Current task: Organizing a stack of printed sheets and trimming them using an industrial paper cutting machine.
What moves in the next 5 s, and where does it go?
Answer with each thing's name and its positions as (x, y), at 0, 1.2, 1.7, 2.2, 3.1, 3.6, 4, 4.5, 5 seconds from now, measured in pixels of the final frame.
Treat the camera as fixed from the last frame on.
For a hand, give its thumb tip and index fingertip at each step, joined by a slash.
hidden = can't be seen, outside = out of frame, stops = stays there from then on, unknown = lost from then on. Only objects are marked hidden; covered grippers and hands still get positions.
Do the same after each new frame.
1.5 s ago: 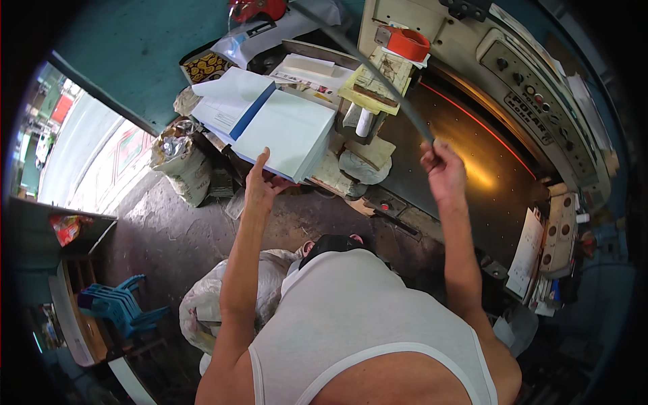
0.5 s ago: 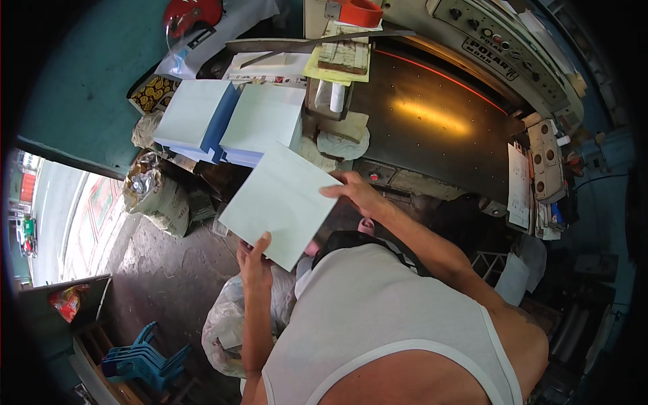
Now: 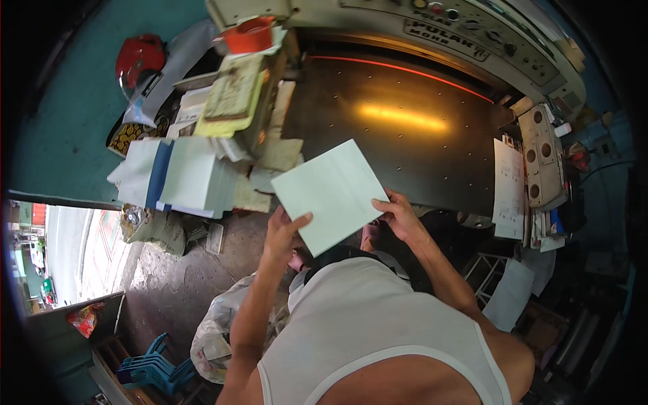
stack of white printed sheets: (330, 196) (341, 58) (343, 58) (365, 62) (374, 64) (380, 63) (377, 63) (385, 64) (392, 60)
left hand: (309, 214)/(301, 201) (351, 58)/(343, 63) (343, 44)/(337, 52) (364, 51)/(353, 54) (361, 66)/(348, 53) (365, 66)/(354, 56) (363, 75)/(344, 55) (370, 67)/(361, 57) (391, 103)/(370, 81)
right hand: (374, 201)/(367, 190) (364, 58)/(364, 62) (364, 51)/(361, 52) (382, 56)/(382, 54) (391, 71)/(395, 72) (393, 72)/(396, 72) (404, 73)/(418, 68) stops

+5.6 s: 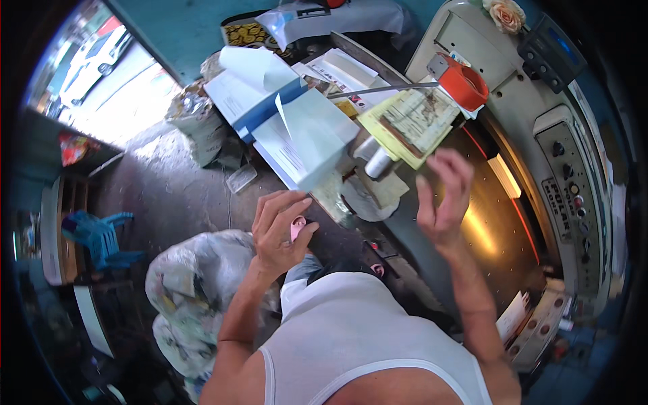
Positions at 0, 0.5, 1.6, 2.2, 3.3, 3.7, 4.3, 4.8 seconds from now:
left hand: (316, 224)/(311, 204) (270, 163)/(271, 162) (285, 166)/(282, 168) (285, 165)/(280, 168) (279, 170)/(278, 168) (274, 167)/(274, 167) (444, 248)/(447, 238) (499, 180)/(491, 173)
right hand: (421, 179)/(431, 160) (339, 116)/(346, 115) (341, 124)/(347, 123) (336, 124)/(344, 123) (327, 120)/(341, 121) (313, 128)/(321, 115) (476, 261)/(488, 259) (472, 265)/(486, 263)

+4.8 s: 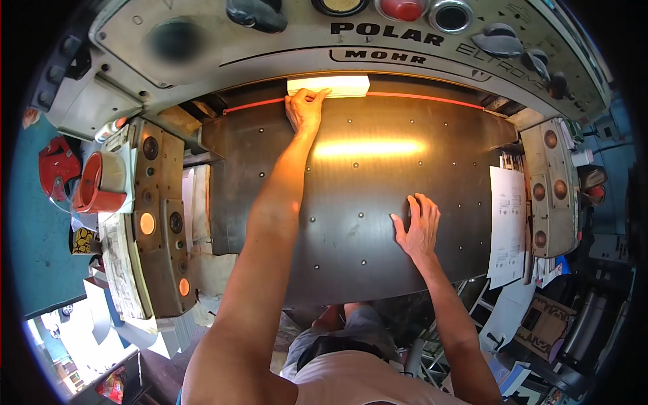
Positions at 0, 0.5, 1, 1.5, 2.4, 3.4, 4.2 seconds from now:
left hand: (332, 94)/(317, 98) (329, 93)/(312, 103) (329, 93)/(313, 102) (327, 95)/(310, 101) (325, 93)/(311, 98) (280, 304)/(291, 274) (276, 308)/(290, 279)

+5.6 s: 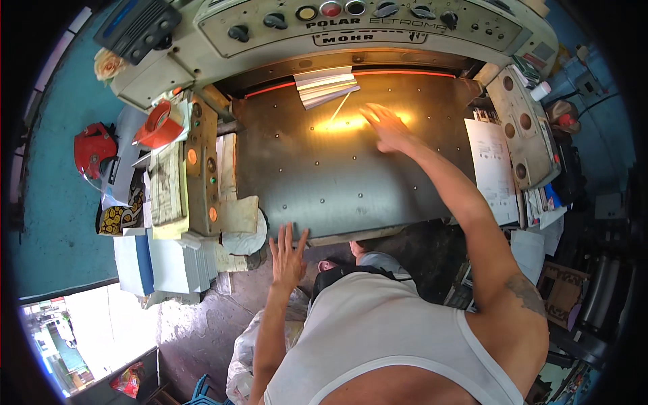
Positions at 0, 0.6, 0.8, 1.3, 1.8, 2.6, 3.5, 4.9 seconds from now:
stack of white printed sheets: (323, 72) (323, 72) (323, 72) (323, 72) (323, 72) (323, 72) (323, 72) (372, 183)
bunch of paper offcut strips: (328, 89) (320, 98) (330, 126) (413, 249) outside outside hidden hidden
left hand: (301, 262)/(306, 229) (298, 266)/(288, 232) (306, 258)/(301, 225) (323, 239)/(337, 218) (336, 231)/(348, 193) (332, 224)/(347, 190) (292, 111)/(279, 105) (361, 239)/(356, 223)
right hand: (383, 138)/(366, 110) (340, 110)/(338, 97) (346, 140)/(347, 136) (400, 263)/(404, 255) outside (391, 369)/(390, 385) (371, 125)/(385, 114) (402, 175)/(396, 161)

